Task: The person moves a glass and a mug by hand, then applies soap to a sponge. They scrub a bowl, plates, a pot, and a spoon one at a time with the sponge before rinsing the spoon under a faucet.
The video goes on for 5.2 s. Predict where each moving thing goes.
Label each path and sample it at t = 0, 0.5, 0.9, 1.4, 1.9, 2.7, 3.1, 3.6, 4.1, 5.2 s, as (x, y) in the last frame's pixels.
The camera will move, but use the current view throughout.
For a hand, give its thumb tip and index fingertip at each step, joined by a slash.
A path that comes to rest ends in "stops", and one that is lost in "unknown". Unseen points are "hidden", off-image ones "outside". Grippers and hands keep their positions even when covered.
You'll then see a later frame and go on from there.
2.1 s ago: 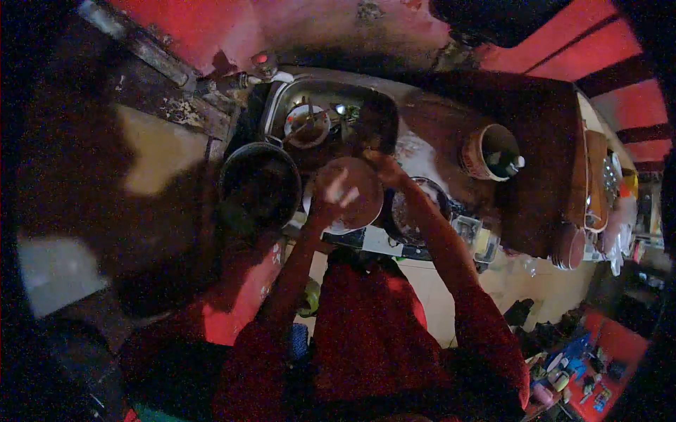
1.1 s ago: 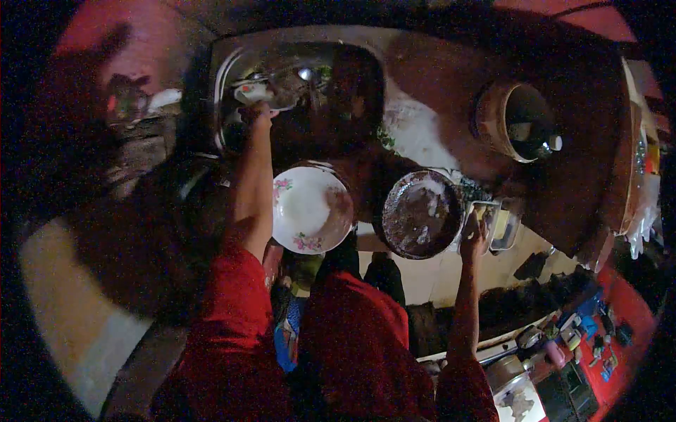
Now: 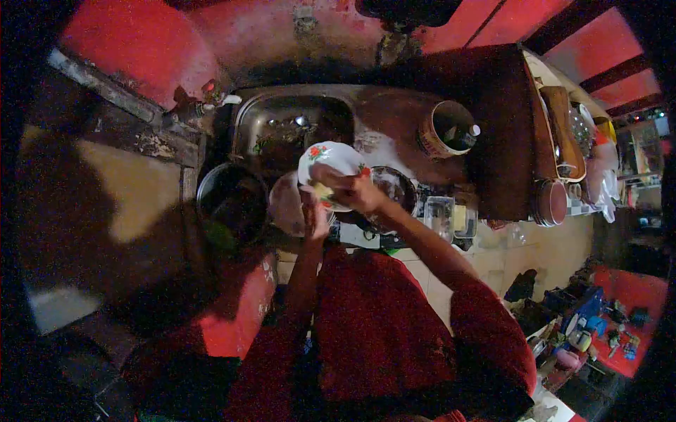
white bowl with red flowers: (333, 175) (352, 183) (343, 162) (366, 176) (319, 189) (302, 203) stops
yellow-green sponge: (321, 191) (339, 174) (385, 136) (358, 151) (339, 159) (456, 212) (450, 218) (447, 218) (447, 217) (436, 217)
bunch of metal spoons: (300, 123) (300, 123) (300, 123) (300, 123) (300, 123) (300, 123) (300, 123) (266, 128) (265, 108) (291, 110)
left hand: (329, 189)/(327, 178) (342, 202)/(332, 187) (318, 172)/(332, 162) (362, 196)/(357, 181) (318, 222)/(318, 208) (287, 132)/(283, 122) (283, 137)/(281, 127) (255, 127)/(260, 123) (267, 106)/(262, 110) (296, 107)/(298, 109)
right hand: (336, 188)/(331, 174) (344, 197)/(340, 182) (365, 149)/(371, 135) (354, 163)/(354, 153) (329, 173)/(328, 162) (452, 211)/(455, 210) (449, 215)/(451, 218) (446, 216)/(449, 217) (449, 216)/(451, 215) (451, 217)/(455, 214)

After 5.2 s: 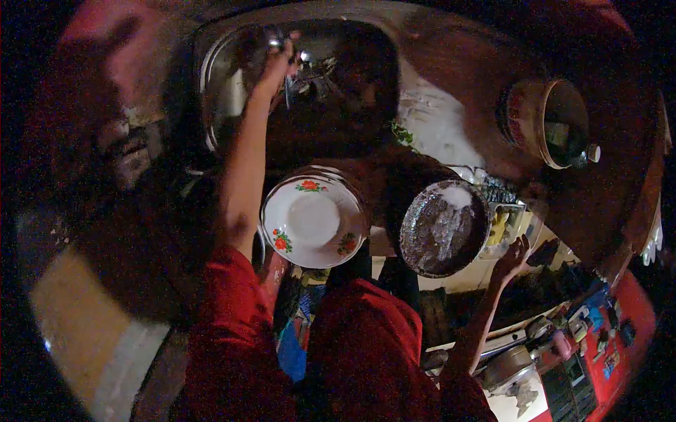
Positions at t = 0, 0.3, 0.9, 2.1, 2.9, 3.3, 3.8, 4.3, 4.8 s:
yellow-green sponge: (499, 228) (499, 228) (499, 228) (501, 224) (445, 207) (451, 211) (517, 233) (447, 209) (435, 189)
bunch of metal spoons: (283, 51) (315, 67) (328, 94) (455, 237) (423, 245) (424, 237) (433, 236) (417, 208) (418, 201)
left hand: (295, 41)/(299, 44) (319, 85)/(310, 69) (334, 105)/(335, 89) (471, 259)/(461, 263) (434, 263)/(431, 269) (432, 262)/(432, 262) (436, 268)/(446, 256) (425, 246)/(423, 231) (429, 245)/(422, 230)
right hand: (518, 240)/(523, 234) (509, 244)/(516, 238) (513, 194)/(525, 169) (494, 233)/(500, 223) (438, 229)/(434, 210) (455, 224)/(454, 211) (510, 263)/(513, 253) (442, 228)/(433, 216) (442, 203)/(449, 189)

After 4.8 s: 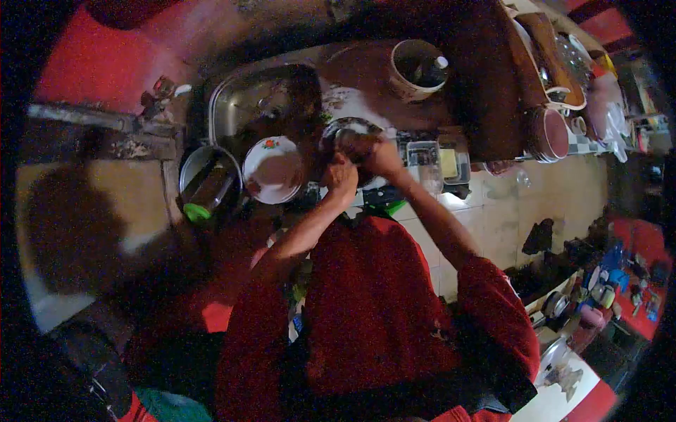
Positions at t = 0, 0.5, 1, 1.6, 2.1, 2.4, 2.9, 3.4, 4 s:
yellow-green sponge: (355, 145) (387, 120) (342, 132) (438, 168) (417, 161) (413, 155) (415, 154) (414, 155) (419, 161)
bunch of metal spoons: (341, 151) (342, 156) (342, 167) (397, 168) (403, 146) stops
left hand: (347, 165)/(341, 158) (340, 168)/(339, 165) (344, 168)/(345, 174) (399, 189)/(400, 171) (350, 134)/(352, 135) (298, 114)/(302, 111) (300, 129)/(300, 129) (311, 121)/(312, 121) (296, 118)/(296, 121)
right hand: (360, 149)/(362, 139) (391, 128)/(395, 121) (352, 134)/(350, 129) (442, 172)/(440, 178) (416, 170)/(417, 165) (413, 166)/(413, 159) (414, 166)/(415, 161) (414, 165)/(415, 161) (420, 171)/(421, 167)

